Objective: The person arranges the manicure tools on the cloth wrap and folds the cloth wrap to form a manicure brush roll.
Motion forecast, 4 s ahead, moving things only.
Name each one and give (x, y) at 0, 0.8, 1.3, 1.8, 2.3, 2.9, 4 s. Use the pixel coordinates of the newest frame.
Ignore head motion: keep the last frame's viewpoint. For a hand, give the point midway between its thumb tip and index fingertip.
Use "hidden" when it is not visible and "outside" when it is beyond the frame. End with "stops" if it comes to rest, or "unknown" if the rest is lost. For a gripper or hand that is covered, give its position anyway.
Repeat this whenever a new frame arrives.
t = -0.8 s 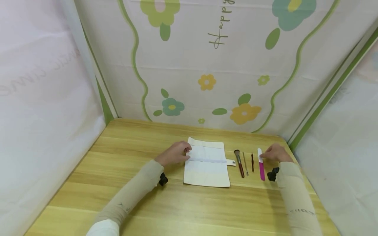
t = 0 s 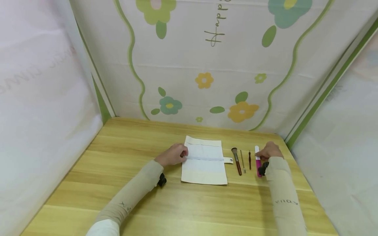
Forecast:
pink and white nail file: (258, 162) (256, 154) (224, 144) (197, 139) (194, 139) (191, 148) (189, 156)
right hand: (260, 158) (257, 152) (224, 140) (198, 133) (195, 133) (192, 141) (193, 148)

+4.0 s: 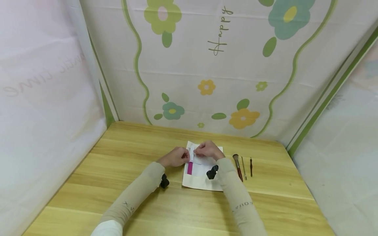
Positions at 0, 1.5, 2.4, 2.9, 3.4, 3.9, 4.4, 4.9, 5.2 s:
pink and white nail file: (191, 161) (191, 164) (190, 169) stops
fluffy brush with dark red handle: (238, 168) (238, 168) (238, 168) (238, 168) (237, 167) (231, 160) (212, 153) (204, 148) (201, 149)
left hand: (188, 162) (188, 162) (194, 165) stops
right hand: (195, 153) (191, 152) (239, 159) (238, 164) (239, 163) (233, 155) (214, 149) (206, 144) (202, 143)

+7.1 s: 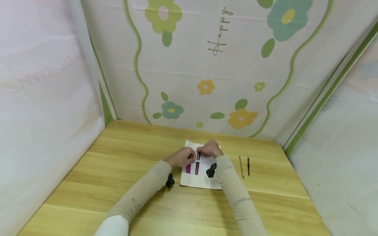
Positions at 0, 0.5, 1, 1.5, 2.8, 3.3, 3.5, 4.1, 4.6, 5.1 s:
thin metal cuticle pusher: (242, 167) (242, 167) (242, 167) (242, 167) hidden (239, 162) (232, 161) (210, 149) (206, 152) (205, 158)
left hand: (193, 162) (194, 161) (196, 161) (201, 162) stops
right hand: (200, 154) (199, 157) (207, 156) (237, 159) (243, 162) (238, 157) (232, 157) (213, 145) (207, 149) (206, 155)

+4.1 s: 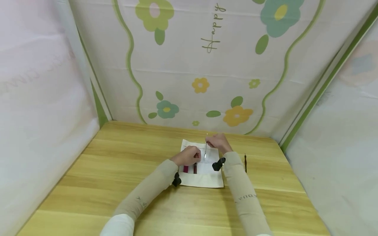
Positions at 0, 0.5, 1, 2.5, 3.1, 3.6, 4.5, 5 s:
thin metal cuticle pusher: (206, 147) (202, 151) (201, 157) (201, 164) (201, 168) stops
right hand: (209, 144) (203, 148) (202, 154) (202, 155) (206, 155) (243, 156) (247, 162) (245, 160)

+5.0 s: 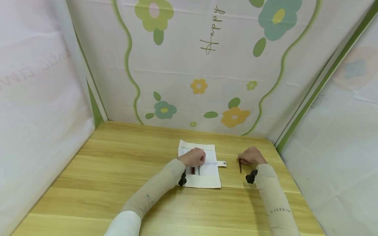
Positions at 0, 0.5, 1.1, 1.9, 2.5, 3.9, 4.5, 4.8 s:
slim dark red manicure tool: (240, 164) (226, 153) (207, 150) (205, 159) (205, 165) (205, 157) stops
left hand: (204, 164) (204, 164) (203, 163) (204, 163) (203, 163) (201, 160) (173, 142) (179, 142)
right hand: (242, 160) (226, 148) (209, 144) (205, 154) (208, 154) (210, 161) (227, 181) (222, 187)

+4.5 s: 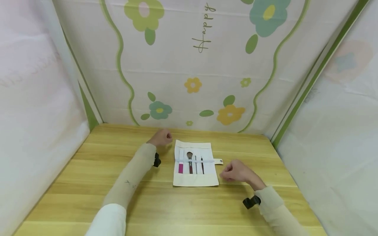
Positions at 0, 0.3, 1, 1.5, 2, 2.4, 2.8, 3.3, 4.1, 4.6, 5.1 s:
white cloth wrap: (195, 163) (195, 163) (197, 163) (195, 156) (191, 164) (190, 165) (190, 165) (190, 163) (191, 160) stops
left hand: (170, 142) (176, 142) (171, 145) (164, 163) (163, 178) (160, 175) (162, 177) (166, 176) (167, 163) (168, 163) (167, 170)
right hand: (224, 179) (220, 185) (224, 171) (225, 146) (214, 149) (216, 154) (214, 180) (213, 182) (215, 165) (213, 165) (213, 174)

